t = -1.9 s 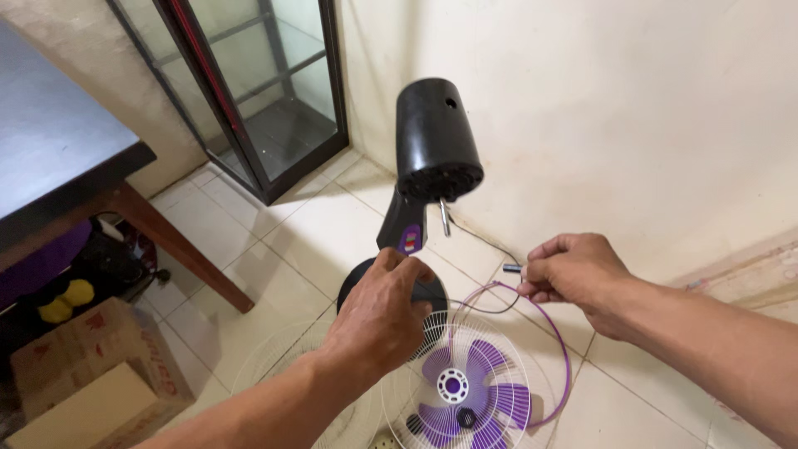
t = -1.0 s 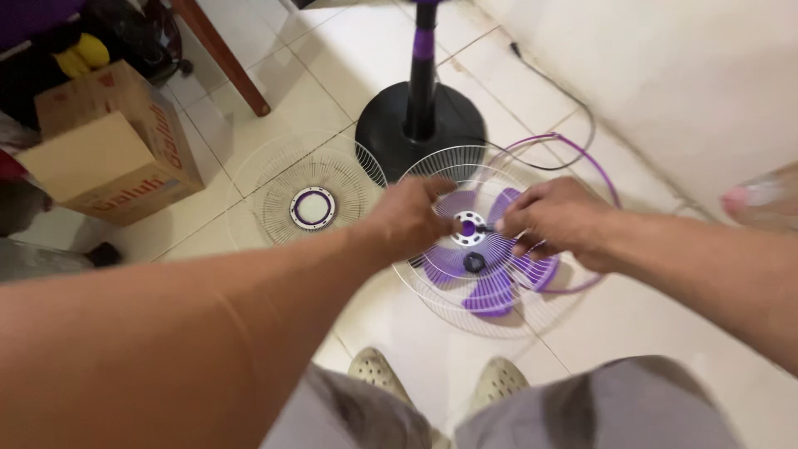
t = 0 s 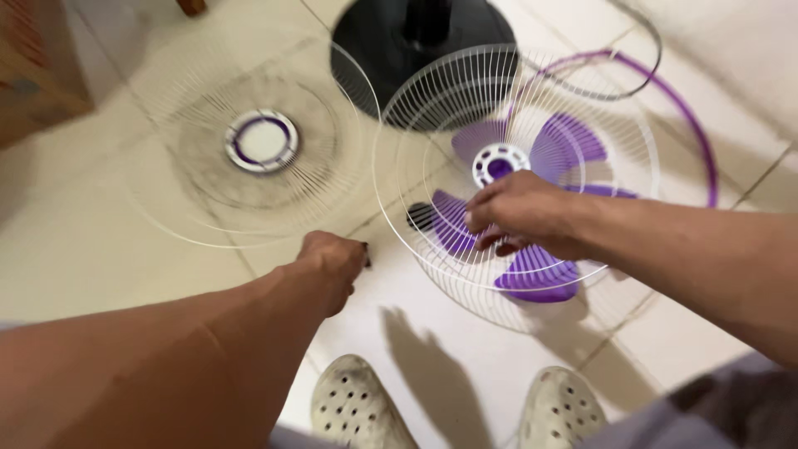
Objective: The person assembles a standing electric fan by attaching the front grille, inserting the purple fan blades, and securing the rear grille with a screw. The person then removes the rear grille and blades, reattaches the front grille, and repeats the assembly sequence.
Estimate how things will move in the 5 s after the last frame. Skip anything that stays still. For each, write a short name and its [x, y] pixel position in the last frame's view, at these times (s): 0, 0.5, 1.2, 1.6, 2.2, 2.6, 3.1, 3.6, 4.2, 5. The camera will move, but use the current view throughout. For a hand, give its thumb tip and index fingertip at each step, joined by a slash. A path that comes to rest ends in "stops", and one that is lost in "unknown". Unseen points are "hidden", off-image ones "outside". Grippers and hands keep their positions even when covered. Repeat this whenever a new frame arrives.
small black screw: [367, 256] [403, 242] stops
white wire rear fan grille with perforated hub: [501, 167] [501, 167] [501, 167] [501, 167] [501, 167] [501, 167] [501, 167] [501, 167] [552, 173] outside
black ring lock nut: [584, 208] [584, 208] [584, 208] [584, 208] [584, 208] [584, 208] [584, 208] [584, 208] [559, 212] outside

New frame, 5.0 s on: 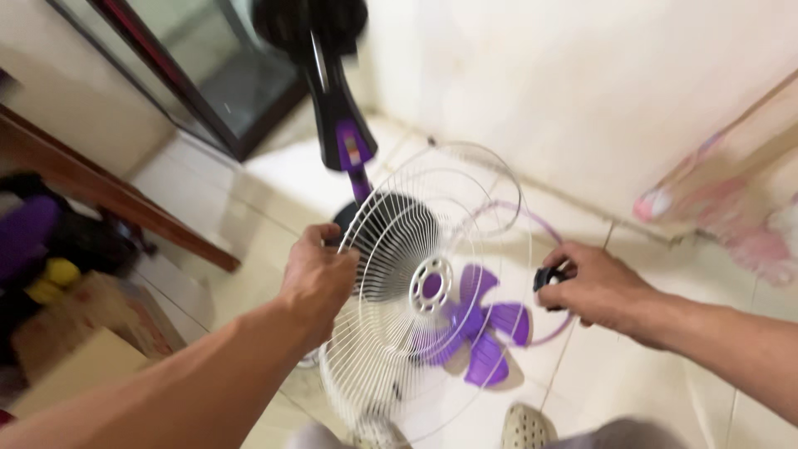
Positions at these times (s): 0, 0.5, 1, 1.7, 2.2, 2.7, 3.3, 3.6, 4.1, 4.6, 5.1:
white wire rear fan grille with perforated hub: [430, 286] hidden outside hidden outside outside outside outside outside outside outside
black ring lock nut: [549, 283] hidden hidden hidden outside outside outside outside outside outside outside
left hand: [355, 253]/[343, 235] outside unknown
right hand: [537, 295]/[547, 273] outside/[560, 66] outside outside outside outside/[412, 17] outside outside outside outside outside

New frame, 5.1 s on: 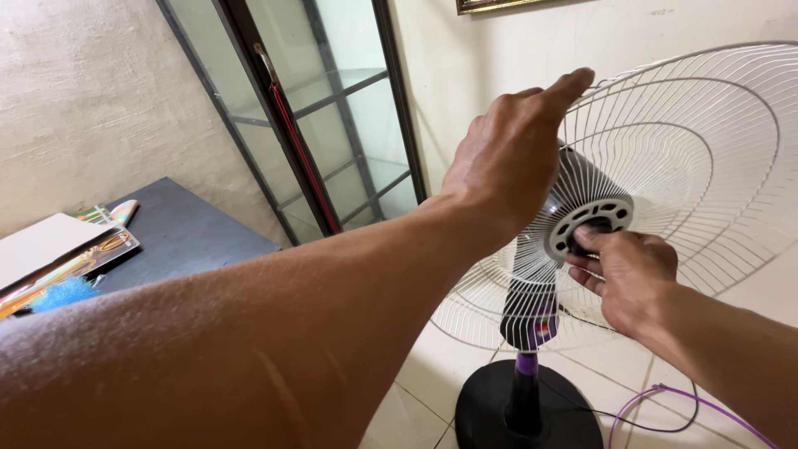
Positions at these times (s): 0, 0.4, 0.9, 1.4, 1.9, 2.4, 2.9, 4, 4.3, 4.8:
white wire rear fan grille with perforated hub: [589, 226] [584, 226] [585, 228] [583, 229] [574, 233] [574, 229] [574, 235] [656, 234] stops
black ring lock nut: [591, 234] [583, 234] [581, 237] [580, 240] [569, 245] [573, 237] [578, 244] [655, 244] stops
left hand: [527, 127]/[584, 74] [528, 128]/[581, 71] [521, 129]/[580, 79] [530, 156]/[519, 110] [477, 164]/[506, 138] [474, 172]/[504, 165] [483, 191]/[513, 179] outside/[557, 300] outside/[650, 369] outside/[694, 417]
right hand: [582, 229]/[585, 231] [614, 244]/[610, 244] [582, 229]/[582, 236] [609, 237]/[583, 242] [595, 248]/[574, 246] [599, 238]/[579, 244] [611, 253]/[586, 261] outside outside outside

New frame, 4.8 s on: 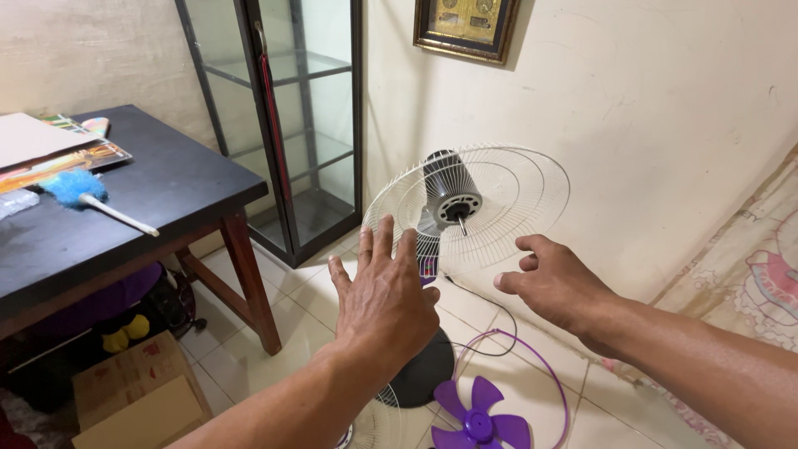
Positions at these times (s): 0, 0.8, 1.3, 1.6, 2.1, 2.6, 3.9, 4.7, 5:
purple fan blade: [480, 425] [480, 425] [480, 425] [480, 425] [475, 424] [450, 403] [519, 233] [488, 231] [489, 236]
black round blade cap: outside outside outside outside outside outside hidden [491, 225] [488, 225]
left hand: [430, 297]/[407, 228] [458, 360]/[433, 316] [440, 417]/[431, 399] [436, 431]/[427, 438] [443, 421]/[448, 423] [410, 412]/[412, 411] [513, 170]/[511, 191] [457, 208]/[475, 190] [461, 217]/[472, 205]
right hand: [495, 279]/[524, 247] [549, 318]/[558, 295] [471, 424]/[466, 410] outside outside outside [554, 230]/[530, 226] [505, 242]/[496, 244] [503, 242]/[495, 242]

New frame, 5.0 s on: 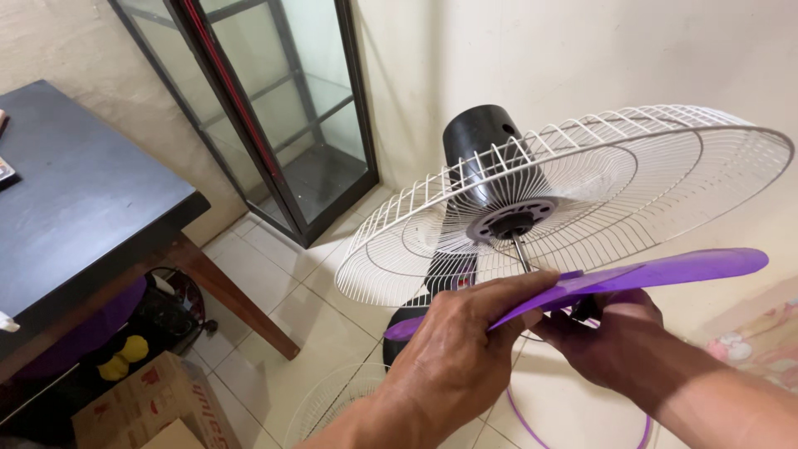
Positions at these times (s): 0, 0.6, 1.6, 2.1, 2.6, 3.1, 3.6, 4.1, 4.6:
white wire rear fan grille with perforated hub: [512, 218] [512, 218] [512, 218] [512, 218] [530, 233] [536, 237] [546, 238] [544, 222] [544, 222]
purple fan blade: [574, 293] [542, 290] [715, 253] [554, 305] [559, 318] [571, 296] [556, 270] [552, 254] [555, 263]
black round blade cap: [586, 311] [580, 311] [620, 384] [601, 369] [604, 375] [618, 336] [602, 302] [589, 286] [602, 334]
left hand: [529, 311]/[551, 276] [516, 295]/[531, 262] [710, 239]/[635, 218] [505, 212]/[475, 103] [449, 248]/[485, 169] [459, 258]/[492, 180] [440, 225]/[498, 185] [487, 304]/[492, 289] [546, 247]/[519, 279]
right hand: [590, 277]/[576, 281] [583, 303]/[574, 299] [580, 306]/[568, 312] [585, 294]/[563, 309] [562, 308]/[574, 297] [533, 320]/[600, 271] [511, 285]/[585, 248] [511, 273]/[582, 247] [601, 295]/[585, 311]

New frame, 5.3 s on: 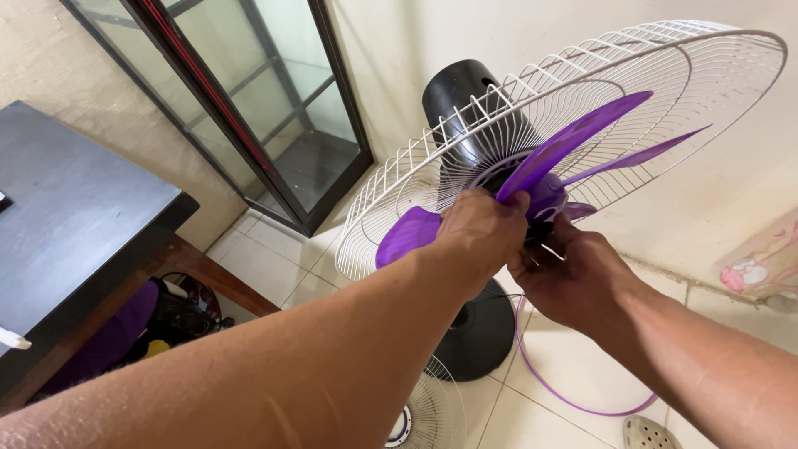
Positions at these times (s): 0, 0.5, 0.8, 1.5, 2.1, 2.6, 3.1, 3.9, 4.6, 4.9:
black round blade cap: [539, 232] [538, 223] [541, 232] [522, 230] [526, 227] [524, 228] [523, 227] [522, 222] [525, 225] [527, 226]
left hand: [525, 194]/[509, 226] [523, 192]/[503, 223] [519, 190]/[502, 226] [511, 194]/[499, 219] [509, 194]/[501, 219] [510, 194]/[495, 231] [509, 194]/[494, 230] [503, 193]/[499, 225] [509, 205]/[503, 217] [504, 209]/[496, 211]
right hand: [559, 218]/[539, 219] [563, 221]/[541, 222] [549, 234]/[540, 229] [535, 234]/[528, 233] [520, 244]/[517, 239] [529, 230]/[524, 230] [533, 237]/[532, 224] [574, 227]/[559, 214] [542, 217]/[527, 225] [535, 220]/[527, 225]

